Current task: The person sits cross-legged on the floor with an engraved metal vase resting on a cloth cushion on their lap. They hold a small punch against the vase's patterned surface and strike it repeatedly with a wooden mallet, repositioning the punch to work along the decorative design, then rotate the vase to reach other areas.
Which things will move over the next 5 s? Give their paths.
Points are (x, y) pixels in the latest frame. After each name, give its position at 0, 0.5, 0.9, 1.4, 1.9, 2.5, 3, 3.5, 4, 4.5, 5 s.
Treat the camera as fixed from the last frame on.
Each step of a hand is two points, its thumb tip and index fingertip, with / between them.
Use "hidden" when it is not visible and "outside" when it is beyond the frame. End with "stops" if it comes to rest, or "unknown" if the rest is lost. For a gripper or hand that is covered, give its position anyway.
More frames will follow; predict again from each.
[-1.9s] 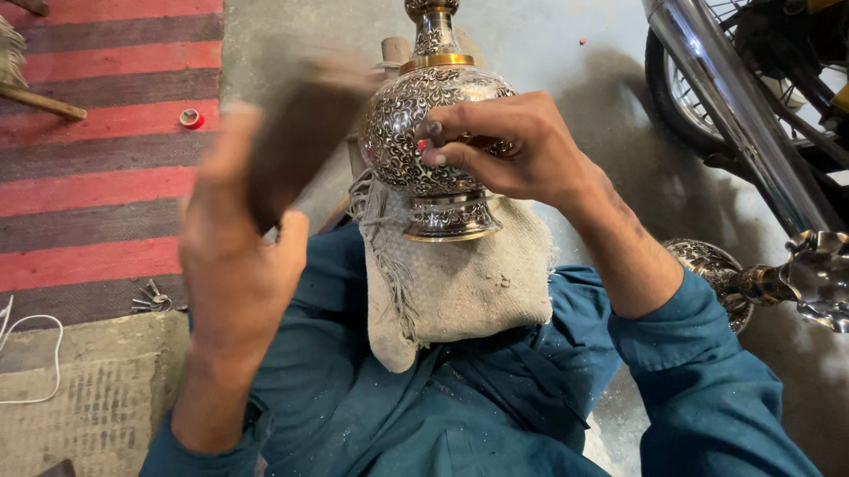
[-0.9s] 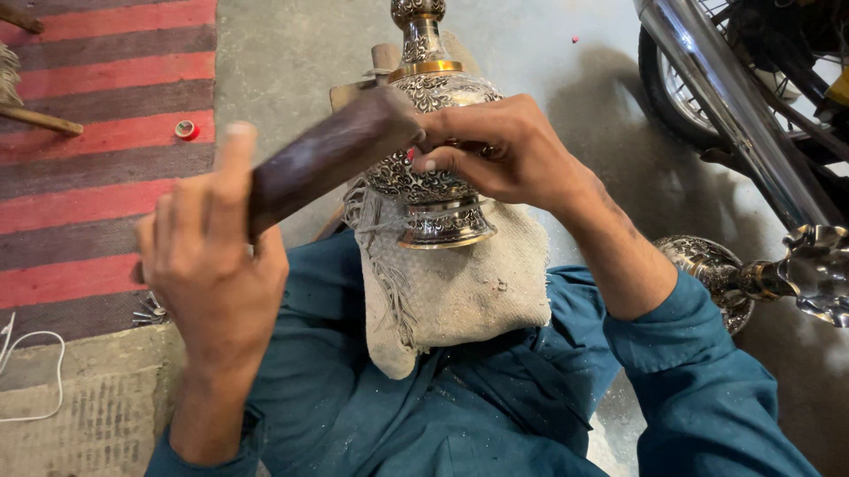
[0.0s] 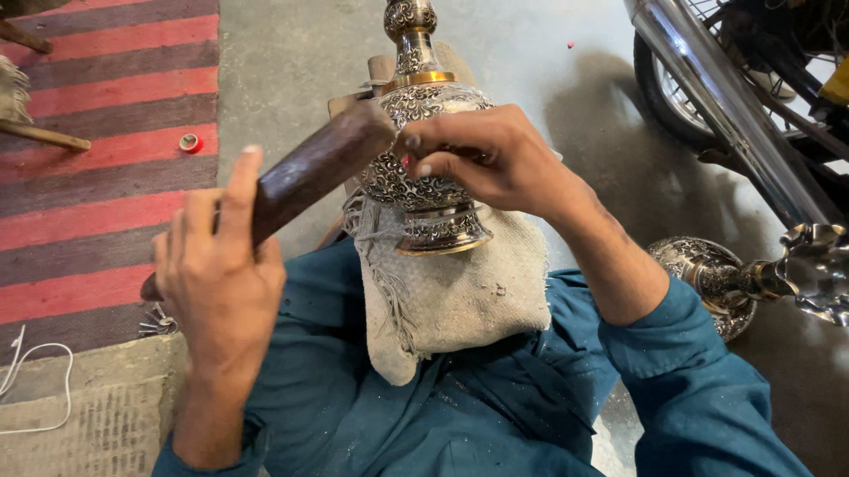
dark wooden mallet: (276, 197) (276, 208) (269, 182) (285, 186) (257, 191) (255, 151) (281, 169) (268, 164) (273, 167) (280, 173) (297, 244)
small metal punch: (414, 150) (414, 146) (414, 144) (419, 140) (424, 127) (423, 132) (419, 127) (420, 128) (417, 128) (417, 132) (430, 131)
left hand: (259, 231)/(249, 155) (290, 244)/(243, 186) (264, 204)/(259, 140) (256, 187)/(244, 129) (277, 220)/(232, 154) (269, 201)/(225, 113) (240, 174)/(247, 98) (265, 181)/(214, 103) (263, 184)/(227, 109) (261, 212)/(249, 131) (320, 273)/(287, 224)
right hand: (417, 171)/(400, 145) (417, 171)/(403, 135) (418, 169)/(405, 138) (420, 168)/(413, 152) (421, 149)/(410, 118) (422, 153)/(415, 122) (421, 147)/(412, 121) (422, 150)/(412, 116) (420, 149)/(412, 112) (418, 155)/(408, 128) (428, 150)/(416, 120)

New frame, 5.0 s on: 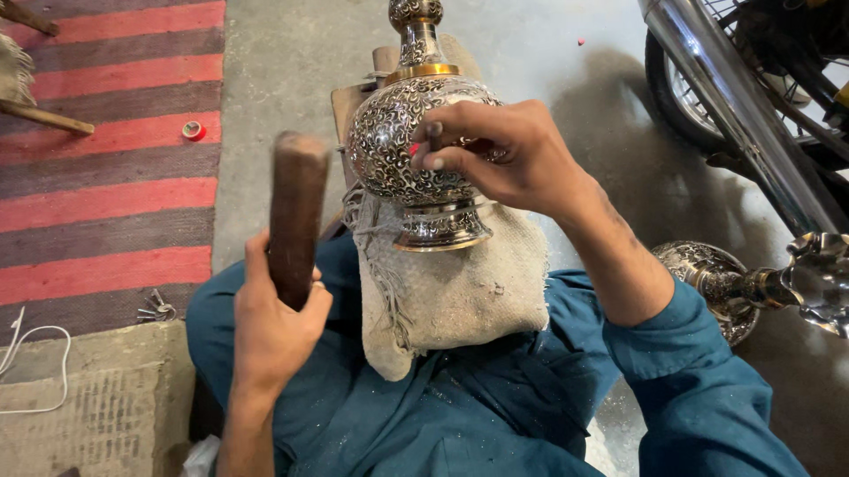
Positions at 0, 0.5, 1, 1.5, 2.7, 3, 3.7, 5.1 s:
dark wooden mallet: (293, 249) (281, 202) (297, 177) (281, 177) (262, 161) (262, 172) (309, 251) (268, 136)
small metal punch: (434, 138) (432, 137) (432, 137) (433, 141) (417, 132) (436, 113) (450, 105) (426, 111)
left hand: (317, 279)/(284, 228) (287, 237)/(242, 151) (280, 205)/(260, 120) (261, 188)/(260, 120) (248, 178)/(247, 111) (247, 208)/(234, 132) (350, 281)/(329, 256) (241, 150)/(256, 68)
right hand: (431, 158)/(419, 126) (426, 154)/(421, 127) (428, 155)/(422, 126) (430, 160)/(420, 137) (422, 155)/(404, 120) (434, 138)/(423, 111) (439, 131)/(430, 104) (423, 140)/(415, 112)

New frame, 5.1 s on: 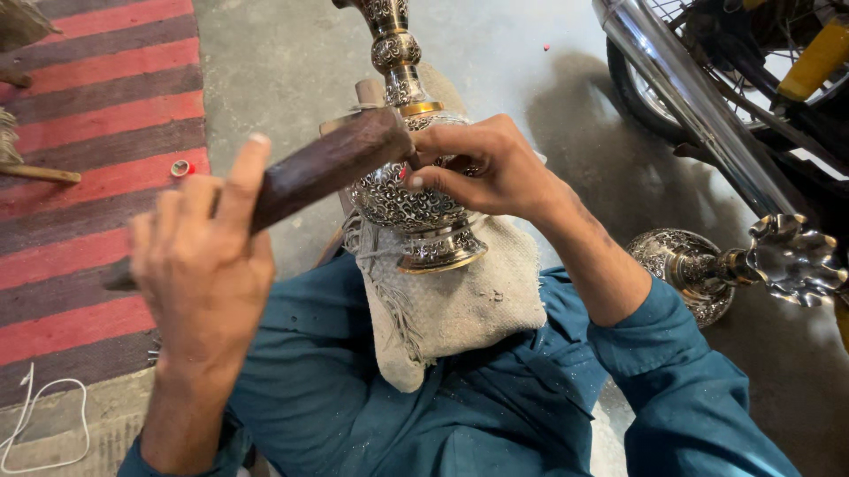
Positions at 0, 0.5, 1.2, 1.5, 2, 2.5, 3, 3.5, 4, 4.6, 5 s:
dark wooden mallet: (271, 197) (269, 195) (268, 191) (234, 206) (236, 195) (224, 204) (283, 261) (279, 190) (282, 161) (256, 136) (258, 149)
small metal punch: (414, 158) (412, 159) (408, 160) (405, 161) (402, 161) (427, 125) (416, 135) (416, 143) (414, 146) (412, 140) (409, 137)
left hand: (246, 211)/(256, 141) (259, 213)/(252, 144) (249, 206)/(243, 139) (264, 213)/(208, 129) (257, 217)/(216, 138) (241, 231)/(204, 163) (329, 293)/(297, 262) (272, 227)/(253, 147) (263, 189)/(286, 96) (273, 176)/(224, 59) (249, 180)/(226, 72)
right hand: (414, 184)/(403, 160) (410, 186)/(396, 158) (413, 184)/(394, 154) (415, 181)/(395, 148) (412, 179)/(391, 145) (425, 151)/(409, 127) (416, 165)/(401, 134) (417, 168)/(403, 132) (411, 164)/(405, 149) (411, 162)/(398, 127) (413, 162)/(398, 121)

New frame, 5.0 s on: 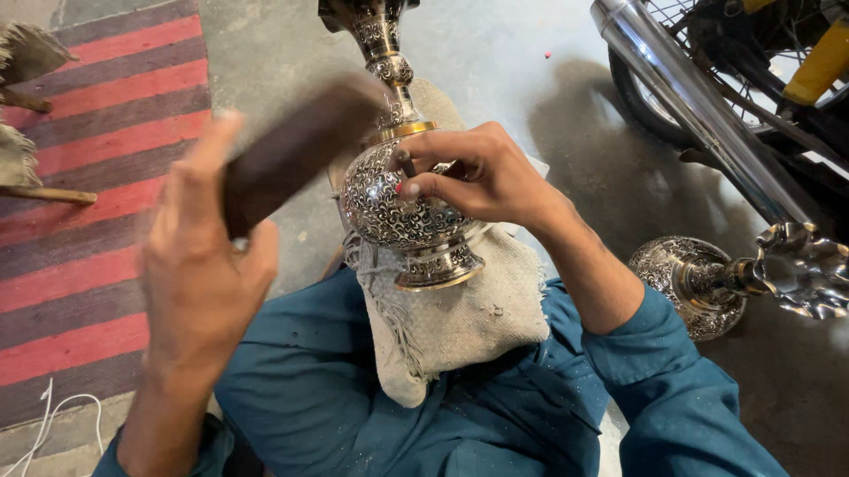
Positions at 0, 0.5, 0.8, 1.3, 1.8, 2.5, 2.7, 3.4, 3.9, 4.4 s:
dark wooden mallet: (259, 186) (260, 186) (259, 190) (229, 188) (260, 190) (238, 207) (242, 198) (253, 189) (226, 208) (353, 353)
small metal punch: (406, 164) (405, 164) (403, 165) (398, 162) (395, 161) (389, 158) (388, 162) (386, 155) (422, 121) (561, 232)
left hand: (252, 214)/(226, 119) (273, 232)/(244, 142) (244, 205)/(240, 131) (255, 212)/(196, 108) (261, 235)/(242, 146) (266, 242)/(223, 184) (268, 236)/(218, 160) (241, 224)/(240, 141) (257, 245)/(202, 192) (365, 363)/(347, 320)
right hand: (410, 187)/(394, 150) (411, 186)/(394, 152) (408, 189)/(393, 162) (405, 184)/(385, 148) (404, 183)/(384, 147) (398, 180)/(373, 147) (398, 185)/(373, 151) (400, 175)/(370, 142) (423, 129)/(405, 111) (570, 223)/(567, 216)

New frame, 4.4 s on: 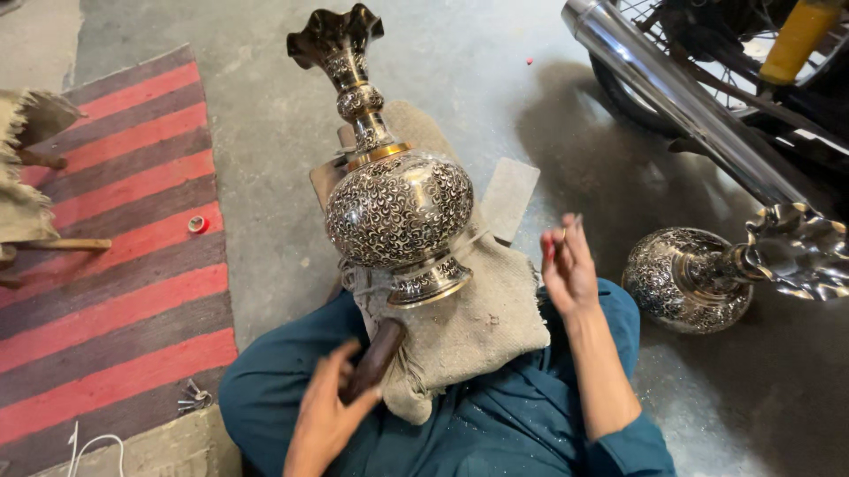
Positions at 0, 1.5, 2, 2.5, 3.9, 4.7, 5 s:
dark wooden mallet: (365, 378) (384, 390) (255, 291) (236, 110) (280, 70) (267, 97) (222, 92)
small metal punch: (562, 238) (468, 186) (454, 175) (457, 167) (446, 158) (439, 156) (438, 157)
left hand: (377, 386)/(356, 345) (390, 414)/(379, 371) (296, 304)/(275, 271) (242, 121)/(287, 47) (267, 84)/(319, 8) (254, 133)/(294, 26) (234, 84)/(292, 33)
right hand: (570, 228)/(567, 221) (451, 202)/(450, 182) (436, 186)/(445, 165) (439, 180)/(451, 156) (426, 174)/(439, 142) (420, 174)/(430, 141) (424, 172)/(432, 136)

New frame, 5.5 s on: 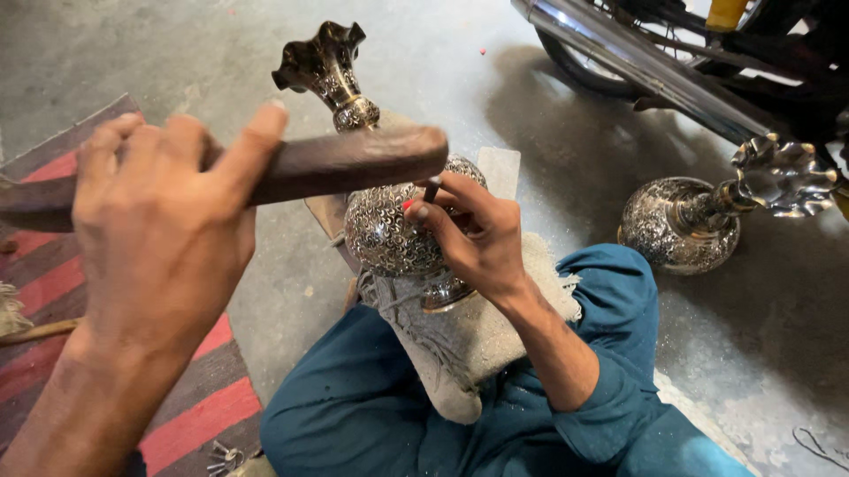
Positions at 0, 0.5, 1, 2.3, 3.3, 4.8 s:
dark wooden mallet: (225, 180) (236, 166) (257, 260) (275, 201) (259, 204) (246, 219)
small metal punch: (430, 192) (427, 191) (454, 186) (420, 193) (411, 193) (402, 196)
left hand: (237, 166)/(273, 108) (239, 189)/(253, 88) (279, 280)/(237, 223) (268, 247)/(262, 128) (251, 253)/(244, 136) (239, 245)/(235, 152)
right hand: (420, 210)/(420, 178) (417, 208)/(415, 176) (445, 202)/(438, 175) (411, 210)/(408, 182) (406, 212)/(401, 183) (401, 210)/(389, 197)

